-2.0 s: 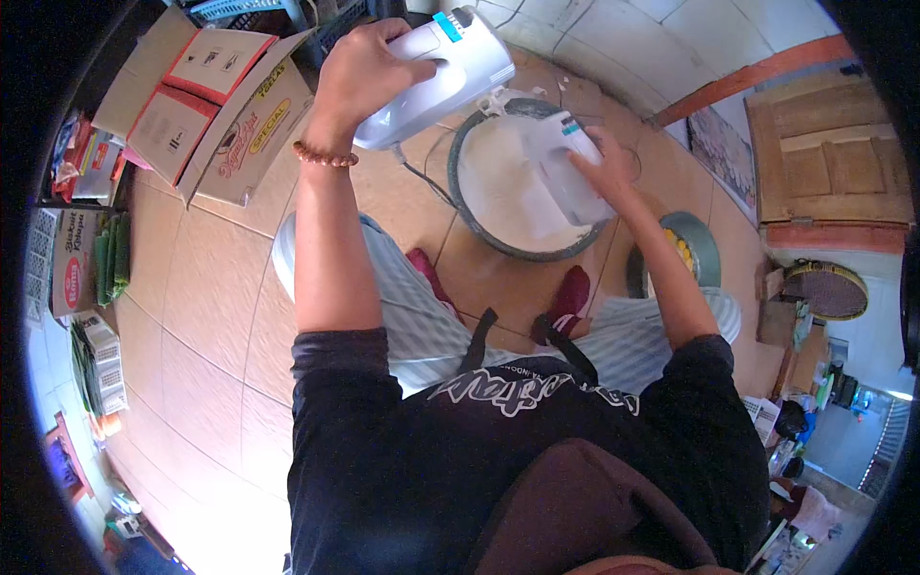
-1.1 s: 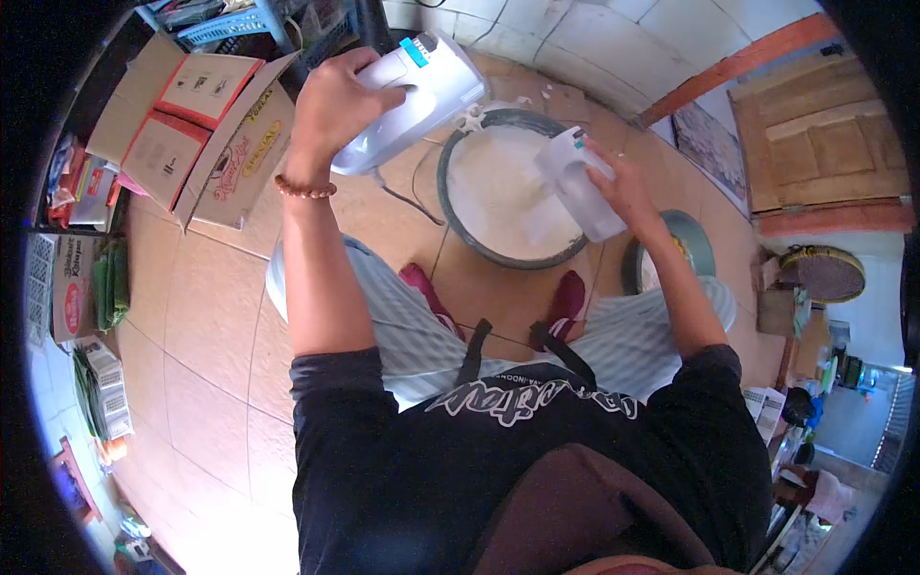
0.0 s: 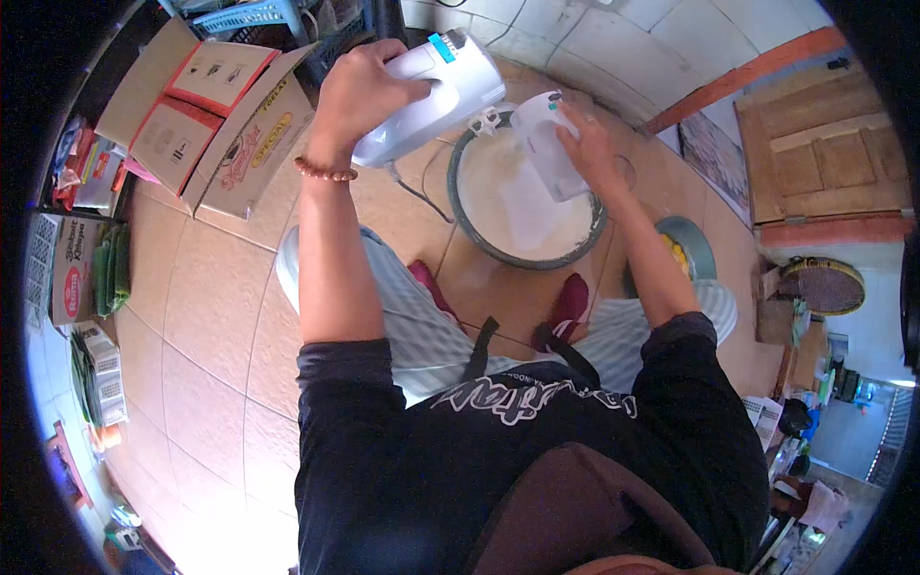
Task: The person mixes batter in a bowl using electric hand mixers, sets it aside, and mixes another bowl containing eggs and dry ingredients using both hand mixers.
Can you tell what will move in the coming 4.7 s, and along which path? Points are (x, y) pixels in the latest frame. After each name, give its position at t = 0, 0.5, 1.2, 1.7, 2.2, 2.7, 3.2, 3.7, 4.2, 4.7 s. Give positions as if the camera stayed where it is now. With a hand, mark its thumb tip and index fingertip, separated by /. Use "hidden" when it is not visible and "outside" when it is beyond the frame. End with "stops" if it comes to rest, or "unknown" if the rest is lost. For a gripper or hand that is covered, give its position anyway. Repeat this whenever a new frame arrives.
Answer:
white electric hand mixer: (434, 96) (436, 99) (434, 109) (436, 99) (335, 105) (300, 210) (332, 220) (341, 221) (348, 208) (353, 204)
white hand mixer with red logo: (551, 144) (558, 143) (584, 154) (607, 155) (622, 140) (618, 137) (608, 127) (607, 125) (603, 118) (602, 126)
left hand: (426, 85)/(409, 64) (424, 87)/(410, 66) (428, 93)/(416, 69) (422, 80)/(427, 53) (297, 93)/(303, 63) (295, 236)/(285, 218) (328, 240)/(314, 231) (336, 243)/(321, 241) (332, 236)/(316, 227) (339, 223)/(325, 217)
right hand: (557, 126)/(559, 101) (566, 127)/(566, 102) (588, 140)/(592, 117) (625, 144)/(628, 127) (639, 131)/(640, 113) (637, 132)/(647, 114) (628, 124)/(637, 112) (623, 123)/(635, 109) (623, 116)/(636, 101) (627, 125)/(631, 112)

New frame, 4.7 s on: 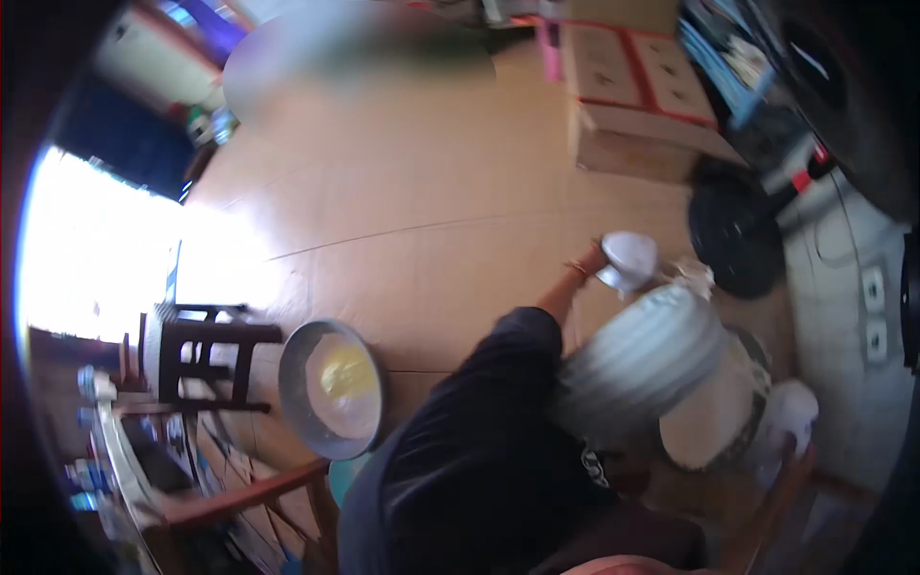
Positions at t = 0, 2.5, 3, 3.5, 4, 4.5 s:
white hand mixer with red logo: (785, 424) hidden (778, 445) (776, 449) (773, 451) (774, 460)

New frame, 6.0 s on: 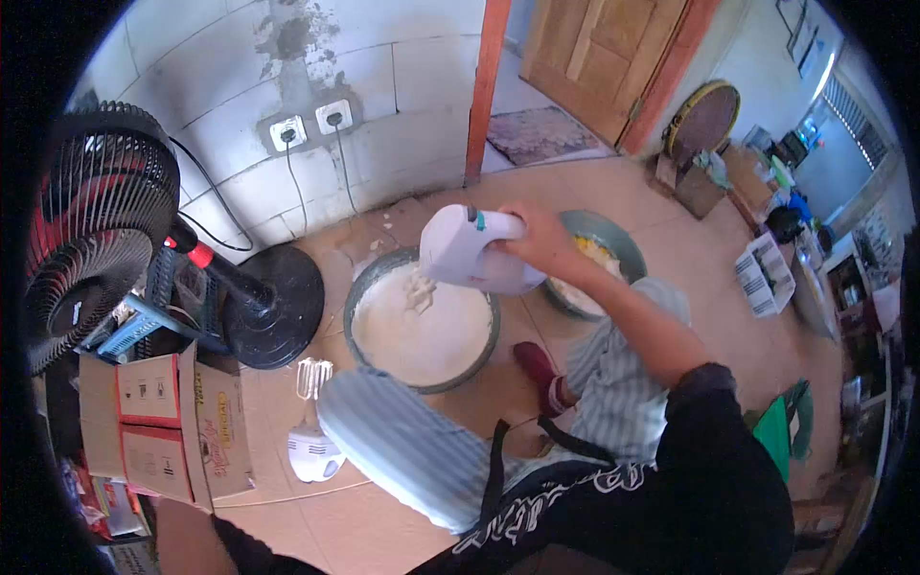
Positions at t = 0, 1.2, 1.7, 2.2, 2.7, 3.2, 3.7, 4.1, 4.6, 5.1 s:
white hand mixer with red logo: (474, 250) (480, 237) (468, 193) (454, 189) (466, 161) (420, 150) (360, 149) (356, 139) (354, 137) (384, 133)
green bowl of white batter: (421, 321) (421, 321) (421, 321) (421, 321) (421, 321) (421, 321) (421, 321) (421, 321) (427, 317) (483, 318)
green bowl of eggs and flour: (592, 263) (592, 263) (592, 263) (592, 263) (592, 263) (592, 263) (590, 267) (568, 246) (538, 217) (538, 217)
left hand: (420, 452)/(424, 445) (455, 269)/(437, 189) (476, 228)/(430, 174) (447, 202)/(418, 162) (488, 200)/(438, 185) (451, 177)/(403, 170) (391, 168)/(356, 162) (387, 156)/(349, 149) (387, 149)/(349, 148) (414, 149)/(361, 147)
right hand: (496, 245)/(499, 221) (494, 234)/(500, 208) (491, 182)/(484, 154) (470, 182)/(470, 158) (480, 156)/(497, 147) (496, 155)/(498, 139) (625, 309)/(623, 312) (586, 293)/(601, 283) (509, 319)/(507, 311) (549, 324)/(546, 327)

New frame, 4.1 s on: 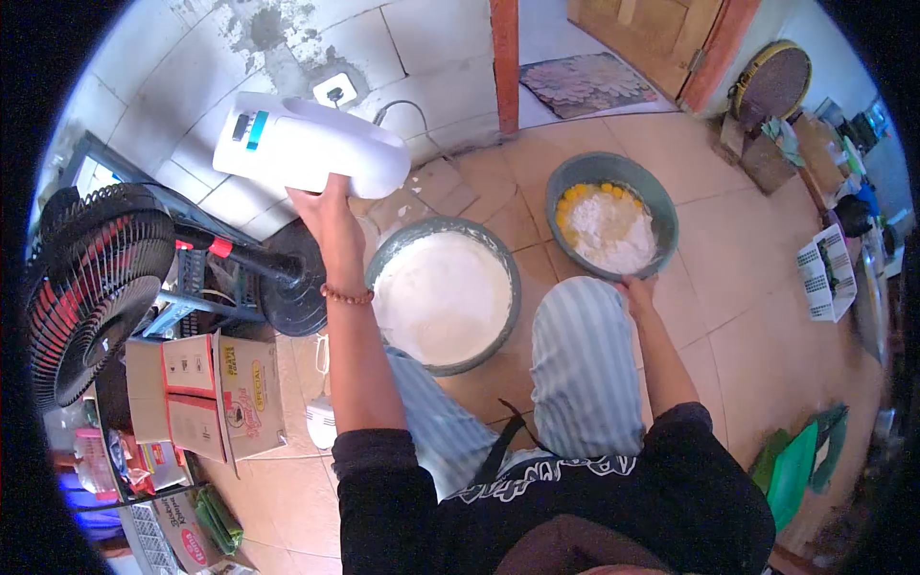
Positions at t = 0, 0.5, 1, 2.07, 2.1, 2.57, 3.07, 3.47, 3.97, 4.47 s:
white hand mixer with red logo: (309, 147) (303, 147) (334, 136) (388, 136) (389, 134) (402, 141) (368, 147) (350, 155) (333, 148) (349, 154)
green bowl of white batter: (443, 296) (443, 296) (499, 302) (655, 337) (659, 342) (683, 377) (745, 277) (764, 233) stops
green bowl of eggs and flour: (611, 216) (578, 181) (578, 181) (578, 181) (578, 181) (578, 181) (578, 181) (578, 181) (579, 206) (510, 304)
left hand: (340, 162)/(309, 155) (335, 157)/(307, 155) (365, 151)/(318, 152) (416, 163)/(373, 143) (415, 165)/(374, 144) (429, 169)/(395, 142) (396, 181)/(370, 163) (383, 195)/(345, 169) (377, 171)/(323, 160) (391, 168)/(343, 162)
right hand: (625, 275)/(643, 264) (527, 304)/(528, 295) (572, 313)/(571, 313) (713, 369)/(706, 364) (714, 377)/(706, 372) (669, 443)/(657, 430) (720, 305)/(729, 303) (639, 218)/(637, 219) (613, 260)/(618, 244) (583, 324)/(583, 312)

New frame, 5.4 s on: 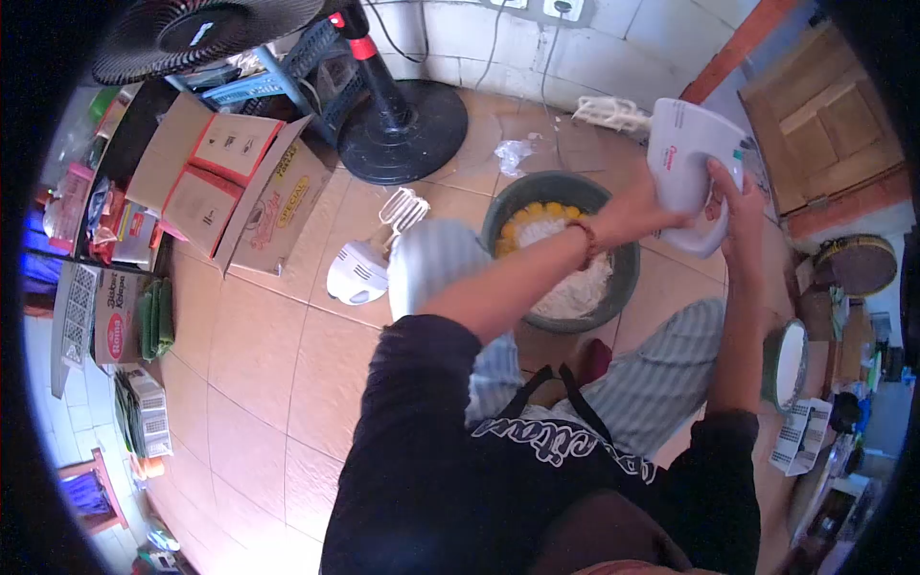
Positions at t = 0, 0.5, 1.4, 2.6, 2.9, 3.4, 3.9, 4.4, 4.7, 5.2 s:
white hand mixer with red logo: (694, 172) (645, 241) (599, 262) (565, 229) (557, 240) (571, 272) (563, 263) (574, 222) (603, 221) (612, 231)
left hand: (691, 224)/(668, 164) (511, 299)/(503, 287) (496, 282)/(490, 281) (494, 277)/(495, 283) (494, 275)/(493, 280) (496, 278)/(496, 280) (496, 274)/(498, 271) (502, 271)/(499, 262) (504, 267)/(501, 268) (499, 260)/(496, 262)
right hand: (713, 167)/(710, 171) (644, 214)/(654, 230) (585, 250)/(603, 246) (551, 206)/(565, 224) (550, 213)/(563, 231) (559, 254)/(571, 255) (549, 249)/(561, 250) (575, 196)/(582, 211) (611, 194)/(615, 208) (620, 203)/(624, 221)

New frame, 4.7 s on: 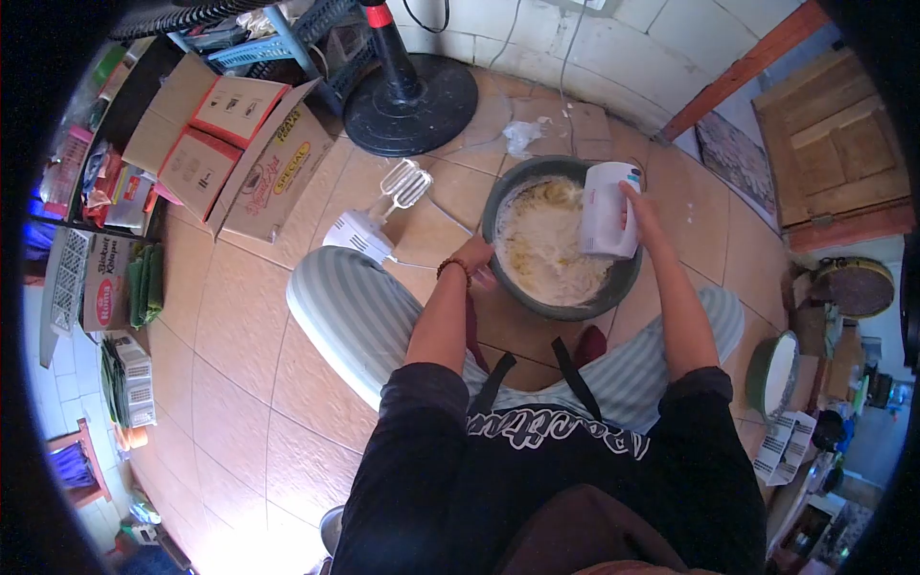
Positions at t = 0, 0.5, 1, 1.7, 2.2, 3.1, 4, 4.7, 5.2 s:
white hand mixer with red logo: (609, 210) (618, 221) (566, 249) (594, 273) (569, 218) (617, 225) (613, 279) (571, 214) (620, 231)
right hand: (620, 183)/(622, 198) (628, 194)/(630, 212) (563, 226)/(572, 236) (585, 261)/(596, 267) (566, 198)/(572, 207) (627, 195)/(626, 218) (602, 272)/(613, 275) (574, 191)/(576, 203) (637, 201)/(636, 217)

